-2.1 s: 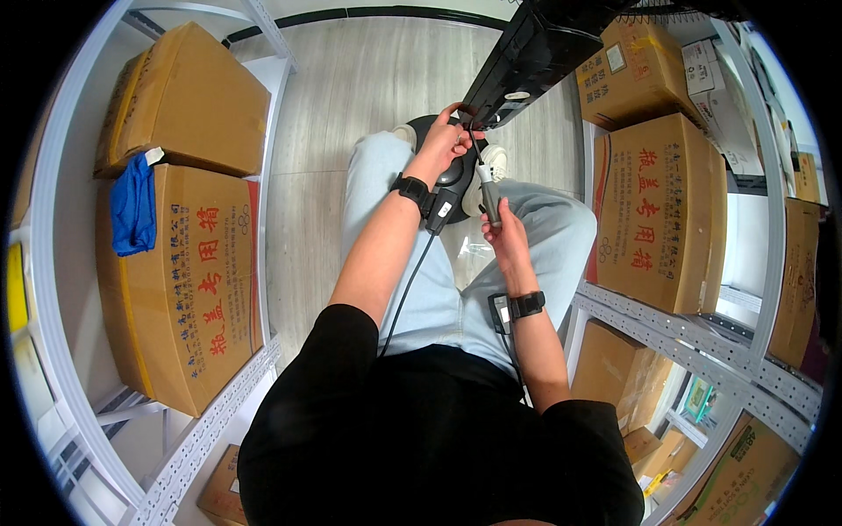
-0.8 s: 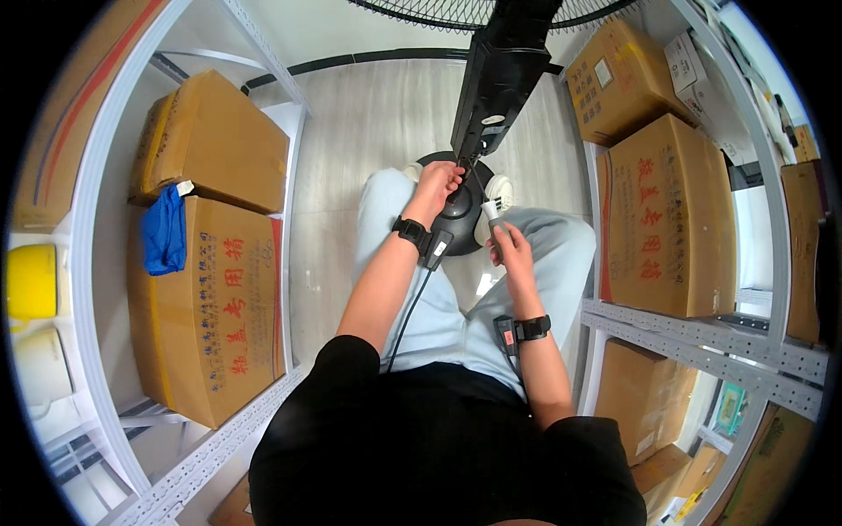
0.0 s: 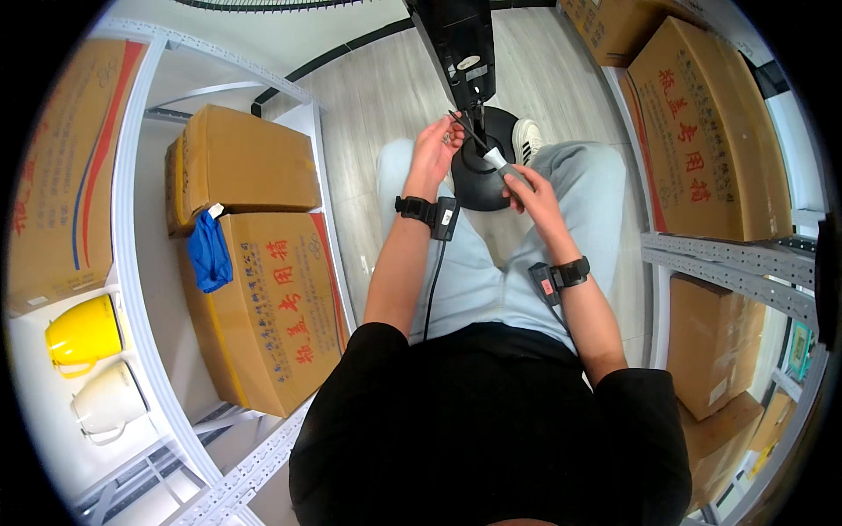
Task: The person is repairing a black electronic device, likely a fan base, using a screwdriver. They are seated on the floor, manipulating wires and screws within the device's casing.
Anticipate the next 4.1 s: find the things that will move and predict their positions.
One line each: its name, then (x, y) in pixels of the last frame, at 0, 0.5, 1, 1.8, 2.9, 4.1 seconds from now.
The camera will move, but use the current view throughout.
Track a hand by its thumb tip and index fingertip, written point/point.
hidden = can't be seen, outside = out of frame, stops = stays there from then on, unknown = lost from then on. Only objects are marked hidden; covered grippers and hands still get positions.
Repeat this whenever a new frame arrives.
gray and white screwdriver: (495, 158) (492, 159) (493, 160) (571, 134) (550, 44) (529, 29)
left hand: (446, 118)/(458, 116) (441, 118)/(448, 115) (442, 119)/(447, 112) (496, 65)/(512, 65) outside (449, 3)/outside
right hand: (508, 177)/(504, 171) (505, 178)/(503, 171) (505, 179)/(506, 172) (586, 170)/(599, 151) (575, 89)/(597, 71) (538, 74)/(569, 47)

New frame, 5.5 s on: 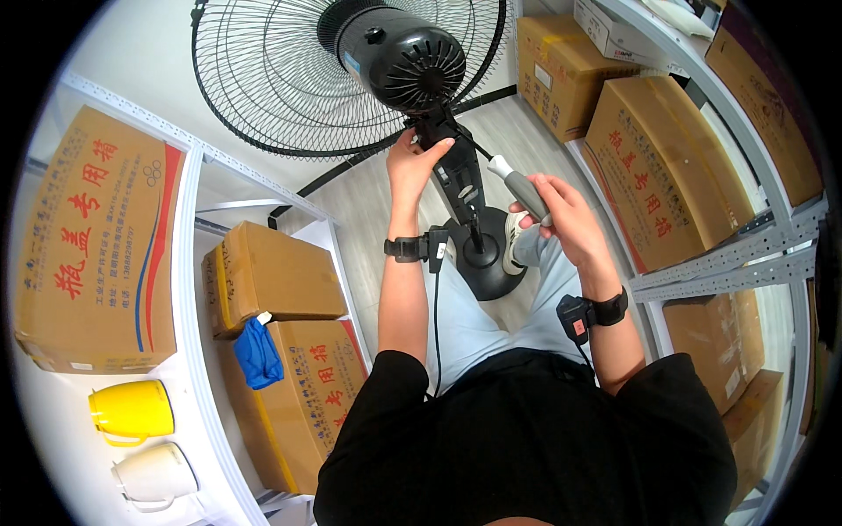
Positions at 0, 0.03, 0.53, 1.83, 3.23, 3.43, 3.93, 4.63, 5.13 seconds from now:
right hand: (527, 187)/(524, 183) (526, 189)/(524, 183) (522, 197)/(535, 171) (527, 194)/(540, 166) (525, 195)/(540, 175) (527, 193)/(541, 175) (523, 195)/(534, 176) (522, 183)/(533, 169) (520, 187)/(532, 168)

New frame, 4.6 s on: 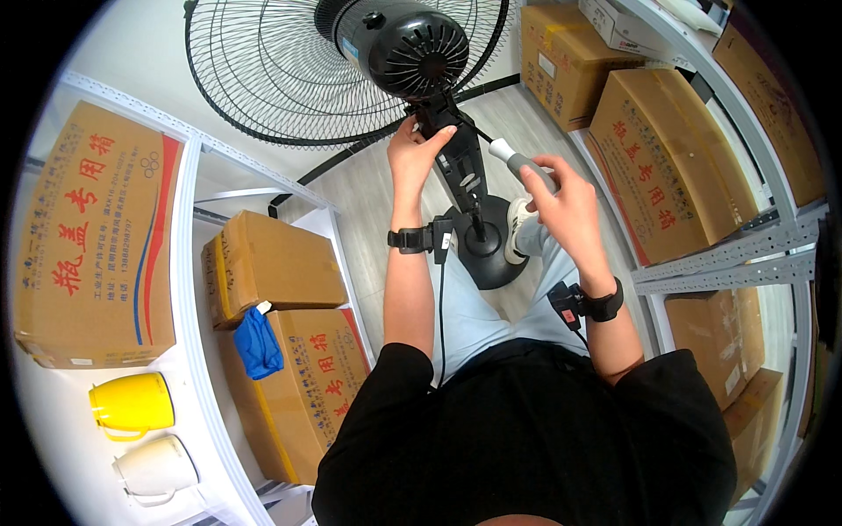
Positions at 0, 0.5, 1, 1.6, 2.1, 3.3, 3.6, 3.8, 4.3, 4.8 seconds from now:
gray and white screwdriver: (507, 154) (508, 152) (507, 152) (506, 152) (504, 154) (506, 237) (502, 241) (505, 245) (504, 244) (498, 242)
left hand: (450, 130)/(430, 119) (452, 129)/(427, 119) (451, 130)/(425, 119) (451, 130)/(425, 120) (451, 130)/(425, 119) (448, 217)/(450, 217) (449, 219)/(457, 224) (448, 217)/(457, 223) (446, 214)/(452, 218) (439, 211)/(446, 213)
right hand: (525, 172)/(536, 158) (522, 176)/(534, 156) (518, 173)/(532, 157) (513, 175)/(527, 154) (512, 173)/(522, 159) (523, 242)/(516, 236) (517, 247)/(511, 243) (519, 251)/(515, 246) (515, 252)/(515, 245) (509, 252)/(511, 242)

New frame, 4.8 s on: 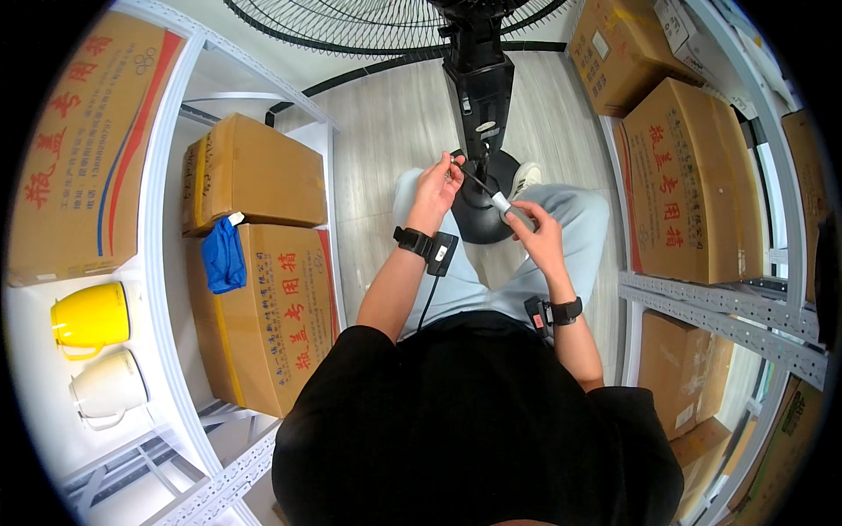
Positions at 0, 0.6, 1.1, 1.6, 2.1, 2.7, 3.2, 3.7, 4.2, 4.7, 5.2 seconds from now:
gray and white screwdriver: (500, 203) (505, 203) (513, 214) (522, 219) (528, 210) (532, 209) (527, 197) (526, 194) (523, 189) (515, 183) (517, 182)
left hand: (445, 152)/(451, 156) (450, 151)/(458, 158) (470, 158)/(476, 168) (488, 168)/(492, 179) (498, 158)/(500, 167) (503, 159)/(505, 167) (502, 150)/(505, 154) (503, 149)/(505, 151) (502, 151)/(505, 153) (505, 157)/(509, 157) (509, 157)/(512, 161)
right hand: (510, 217)/(514, 206) (514, 218)/(521, 203) (522, 225)/(525, 217) (527, 233)/(536, 223) (532, 223)/(537, 216) (536, 224)/(543, 215) (531, 216)/(539, 201) (527, 211)/(535, 201) (529, 201)/(530, 196) (528, 193)/(525, 189) (531, 198)/(527, 197)

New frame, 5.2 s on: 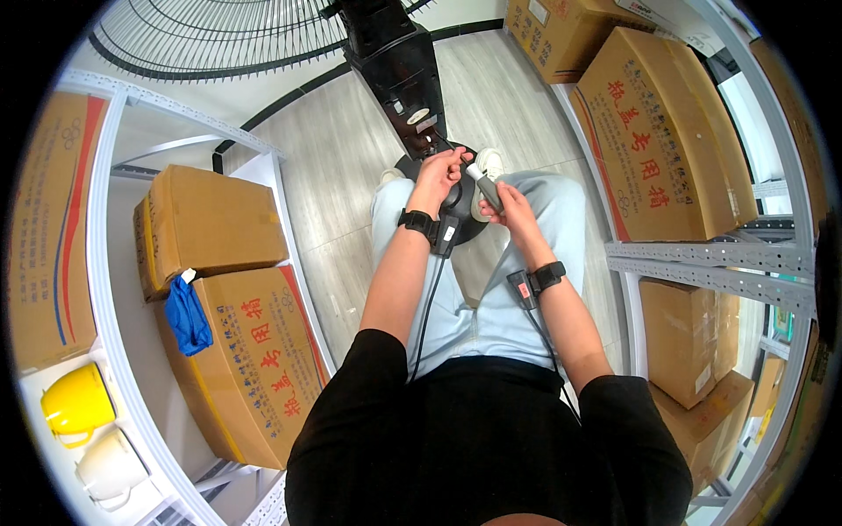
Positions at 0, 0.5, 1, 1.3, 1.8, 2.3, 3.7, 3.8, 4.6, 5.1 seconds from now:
left hand: (459, 147)/(464, 151) (461, 150)/(463, 151) (460, 149)/(459, 151) (458, 149)/(456, 152) (460, 149)/(458, 153) (459, 152)/(459, 153) (458, 150)/(457, 152) (458, 150)/(457, 152) (454, 152)/(456, 150) (444, 160)/(449, 153)

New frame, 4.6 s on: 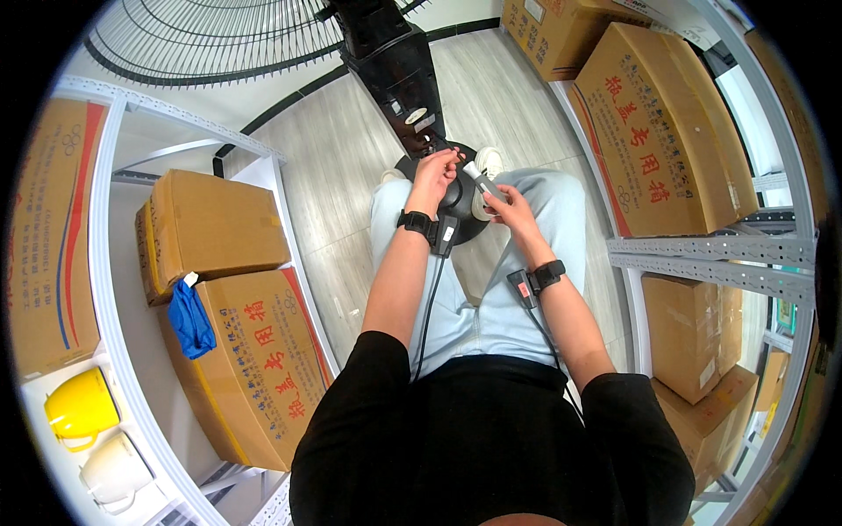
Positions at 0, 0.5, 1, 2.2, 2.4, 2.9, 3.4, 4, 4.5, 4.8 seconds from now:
gray and white screwdriver: (472, 171) (474, 175) (466, 187) (469, 193) (470, 193) (471, 194) (472, 193) (463, 183) (455, 179) (453, 176)
left hand: (454, 151)/(456, 149) (444, 159)/(449, 152) (425, 159)/(433, 157) (414, 152)/(419, 151) (414, 152)/(419, 150) (416, 151)/(420, 150) (418, 147)/(425, 145) (411, 142)/(419, 136) (416, 144)/(423, 137) (421, 147)/(432, 137)
right hand: (485, 192)/(493, 187) (482, 194)/(487, 189) (480, 209)/(480, 202) (484, 215)/(484, 205) (483, 215)/(485, 206) (486, 219)/(494, 201) (486, 219)/(495, 201) (476, 212)/(488, 197) (465, 204)/(476, 197) (471, 193)/(471, 195)

